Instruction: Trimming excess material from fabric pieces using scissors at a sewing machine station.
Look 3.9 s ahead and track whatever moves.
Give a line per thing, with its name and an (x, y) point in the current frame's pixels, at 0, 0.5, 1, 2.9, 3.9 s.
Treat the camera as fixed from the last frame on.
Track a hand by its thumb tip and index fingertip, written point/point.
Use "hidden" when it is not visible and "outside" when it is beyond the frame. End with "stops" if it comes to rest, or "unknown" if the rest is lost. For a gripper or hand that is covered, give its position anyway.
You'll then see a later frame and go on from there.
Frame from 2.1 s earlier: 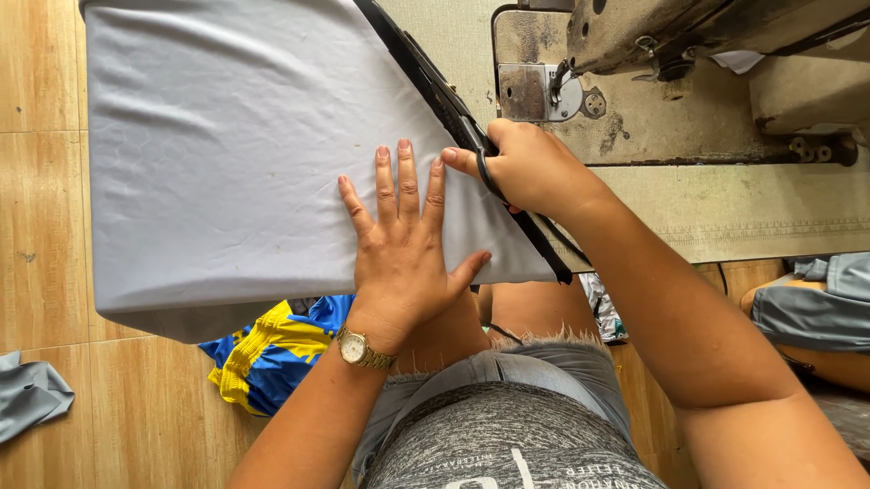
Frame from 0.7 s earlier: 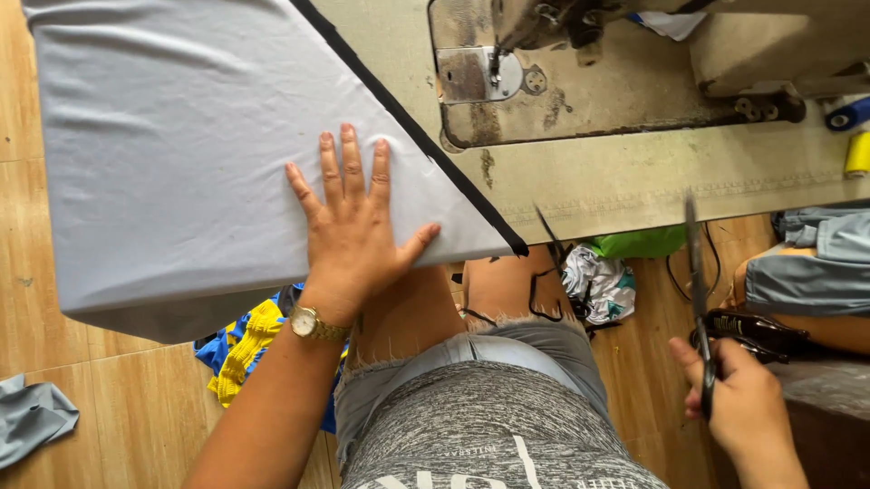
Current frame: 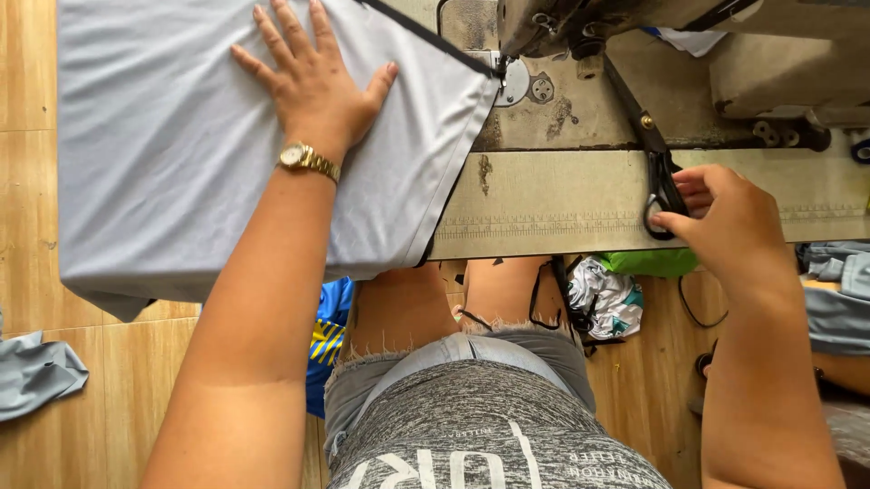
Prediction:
black and light gray layered fabric: (252, 143) hidden hidden (243, 93) (289, 143)
right hand: (653, 218)/(675, 186) (502, 298)/(501, 294) (508, 287)/(506, 262) (526, 200)/(489, 190) (557, 263)/(562, 235)

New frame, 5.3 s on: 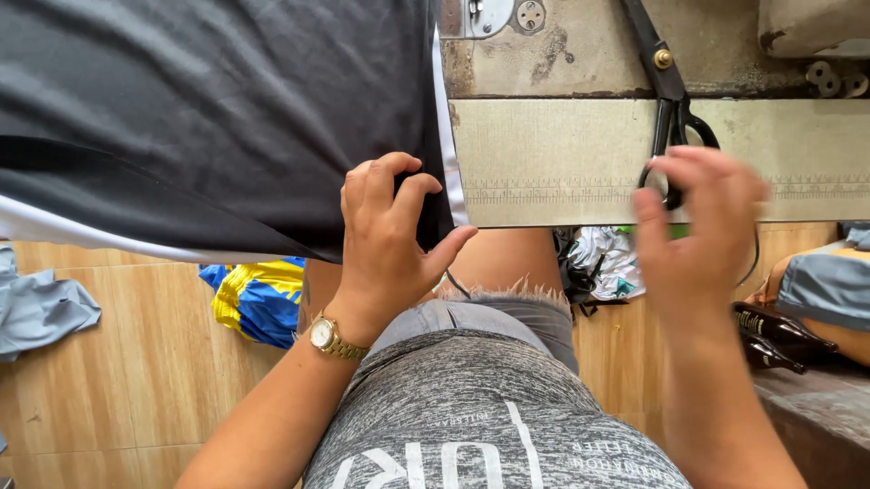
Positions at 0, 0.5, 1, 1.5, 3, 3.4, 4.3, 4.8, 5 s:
black tailor's scissors: (667, 82) (666, 85) (663, 83) (664, 83) (666, 100) stops
black and light gray layered fabric: (231, 122) (226, 127) (168, 90) (163, 113) (212, 128) (204, 119) (202, 117) (211, 115) (212, 117)
left hand: (471, 226)/(433, 192) (440, 214)/(421, 218) (267, 179)/(281, 176) (262, 177)/(275, 174) (440, 213)/(427, 217) (430, 211)/(432, 199) stops
right hand: (632, 198)/(648, 170) (658, 184)/(688, 147) (660, 182)/(687, 150) (660, 179)/(691, 149) (471, 264)/(461, 209) (463, 282)/(459, 211) (453, 283)/(444, 166) (465, 277)/(469, 174) (450, 293)/(486, 191)

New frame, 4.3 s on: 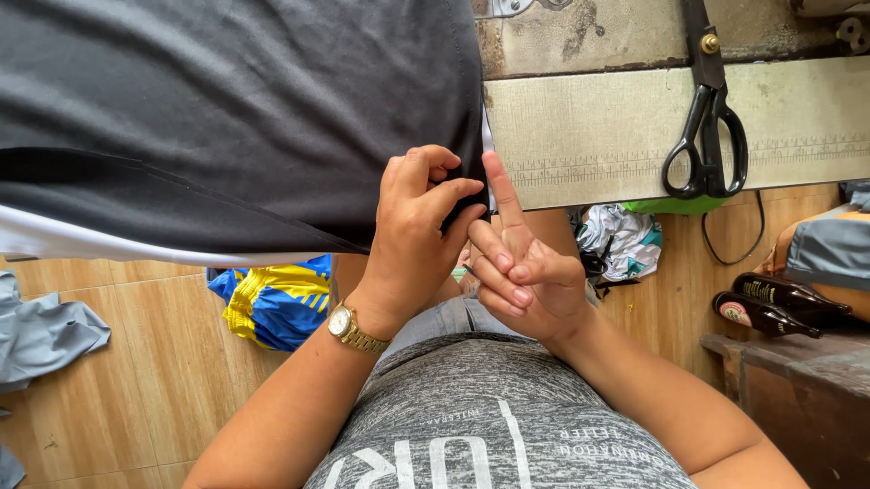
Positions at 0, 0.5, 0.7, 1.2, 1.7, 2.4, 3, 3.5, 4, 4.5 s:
black tailor's scissors: (708, 68) (708, 68) (708, 68) (708, 68) (708, 68) (708, 68) (704, 86) (646, 214) (615, 247) (617, 252)
black and light gray layered fabric: (245, 122) (254, 120) (255, 121) (267, 129) (296, 139) (296, 139) (288, 137) (290, 135) stops
left hand: (480, 198)/(476, 185) (480, 202)/(476, 187) (480, 205)/(479, 188) (471, 224)/(483, 193) (532, 275)/(485, 164) (533, 274)/(481, 166) (519, 211)/(484, 195) (497, 200)/(468, 204) (495, 197)/(474, 202) (502, 205)/(475, 205)
right hand: (514, 274)/(488, 156) (525, 268)/(516, 163) (504, 285)/(535, 178) (479, 310)/(486, 212) (505, 295)/(497, 288) (666, 218)/(677, 203) (678, 179)/(703, 151) (722, 288)/(674, 270) (715, 302)/(641, 304) (719, 307)/(653, 314)

